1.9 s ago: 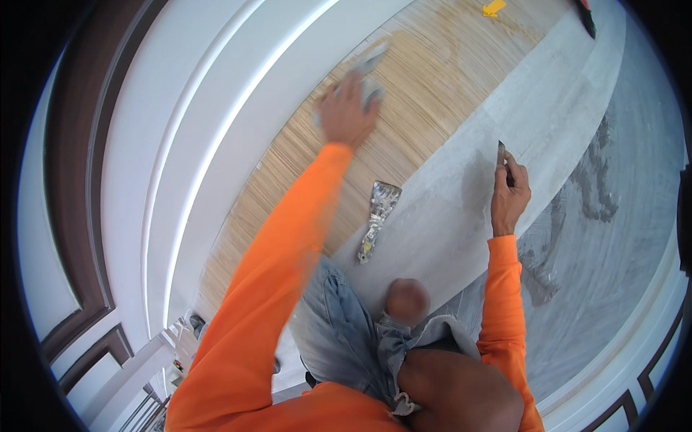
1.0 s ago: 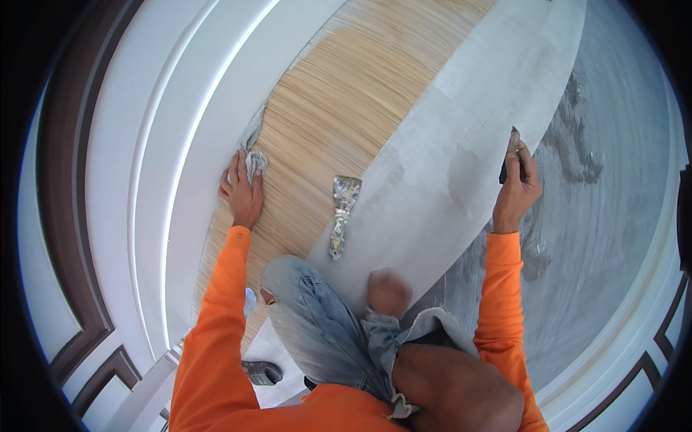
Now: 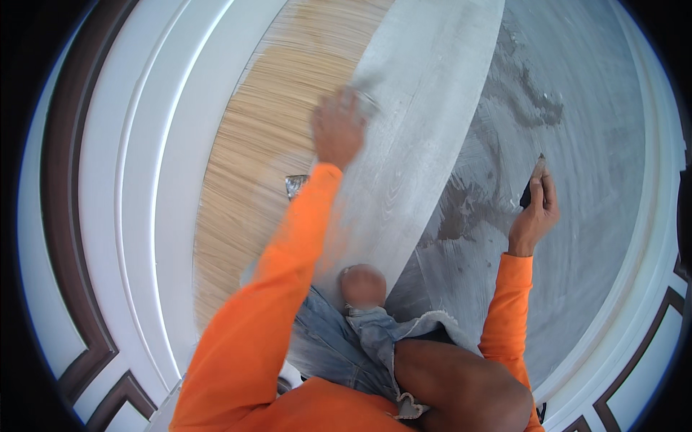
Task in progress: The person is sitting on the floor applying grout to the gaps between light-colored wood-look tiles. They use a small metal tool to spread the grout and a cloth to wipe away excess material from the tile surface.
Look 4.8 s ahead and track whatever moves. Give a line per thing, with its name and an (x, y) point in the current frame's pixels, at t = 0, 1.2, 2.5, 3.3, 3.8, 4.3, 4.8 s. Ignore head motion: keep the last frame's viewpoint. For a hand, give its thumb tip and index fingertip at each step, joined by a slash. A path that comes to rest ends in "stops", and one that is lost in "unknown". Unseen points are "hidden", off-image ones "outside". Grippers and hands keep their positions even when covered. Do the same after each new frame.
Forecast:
crumpled grey-white cloth: (353, 103) (458, 237) (509, 213) (473, 133) (347, 200) (353, 201) (356, 199)
black-handled utility knife: (534, 180) (514, 176) (598, 242) (536, 245) (515, 229) stops
left hand: (363, 116)/(353, 91) (460, 260)/(475, 246) (512, 229)/(521, 214) (461, 142)/(469, 129) (345, 201)/(342, 189) (354, 198)/(350, 188) (356, 198)/(353, 188)
right hand: (537, 180)/(540, 167) (518, 177)/(518, 161) (599, 244)/(605, 234) (535, 244)/(538, 237) (514, 236)/(521, 227) stops

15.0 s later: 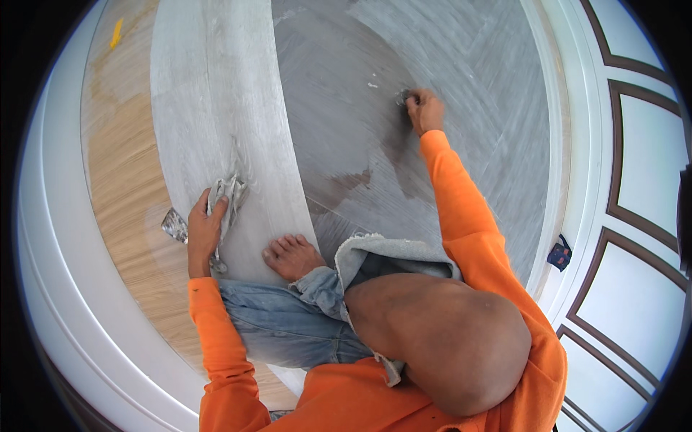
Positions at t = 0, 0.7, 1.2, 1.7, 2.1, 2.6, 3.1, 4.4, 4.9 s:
black-handled utility knife: (412, 97) (401, 100) (405, 98) (408, 98) (400, 105) (396, 105) (395, 103) (392, 106) (381, 94)
right hand: (405, 98)/(406, 92) (398, 103)/(398, 97) (399, 100)/(399, 93) (403, 99)/(404, 93) (401, 105)/(403, 99) (399, 103)/(400, 97) (397, 102)/(398, 97) (392, 104)/(392, 98) (383, 92)/(384, 86)

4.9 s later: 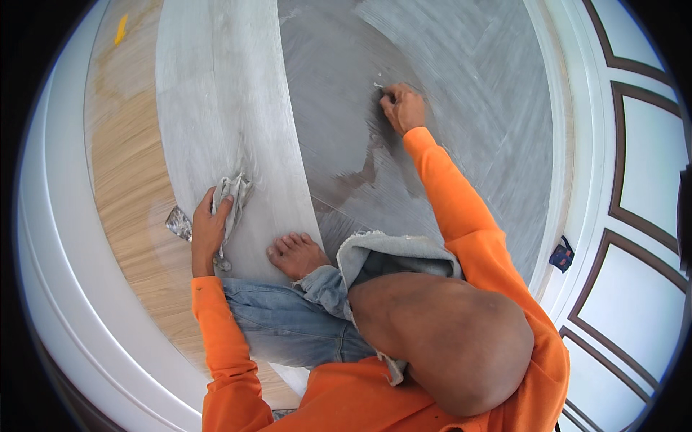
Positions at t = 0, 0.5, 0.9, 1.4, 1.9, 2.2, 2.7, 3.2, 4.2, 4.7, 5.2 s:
black-handled utility knife: (388, 95) (391, 91) (393, 88) (397, 88) (401, 89) (395, 91) (393, 93) (393, 95) (385, 99) (385, 92) (386, 84)

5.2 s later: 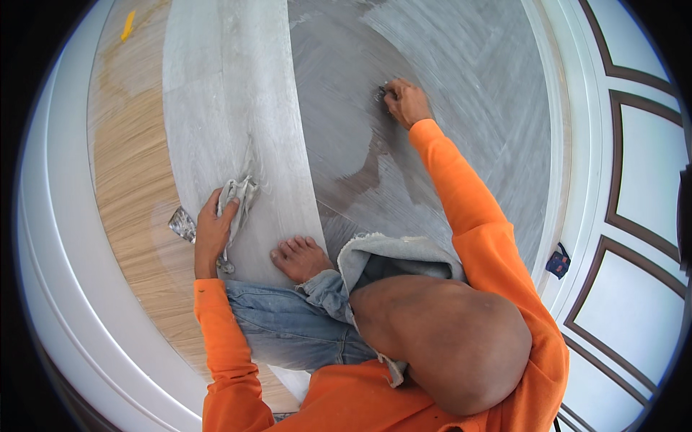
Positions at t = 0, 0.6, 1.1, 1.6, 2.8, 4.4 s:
crumpled grey-white cloth: (237, 198) (238, 196) (238, 196) (238, 196) (237, 197) (241, 149)
black-handled utility knife: (389, 92) (397, 83) (397, 83) (398, 84) (401, 85) (353, 169)
left hand: (235, 198)/(232, 189) (235, 198)/(233, 189) (236, 198)/(232, 189) (235, 198)/(232, 189) (235, 198)/(232, 189) (243, 140)/(241, 133)
right hand: (388, 94)/(389, 89) (395, 87)/(395, 81) (396, 88)/(395, 82) (397, 89)/(396, 83) (396, 91)/(394, 83) (346, 157)/(343, 153)

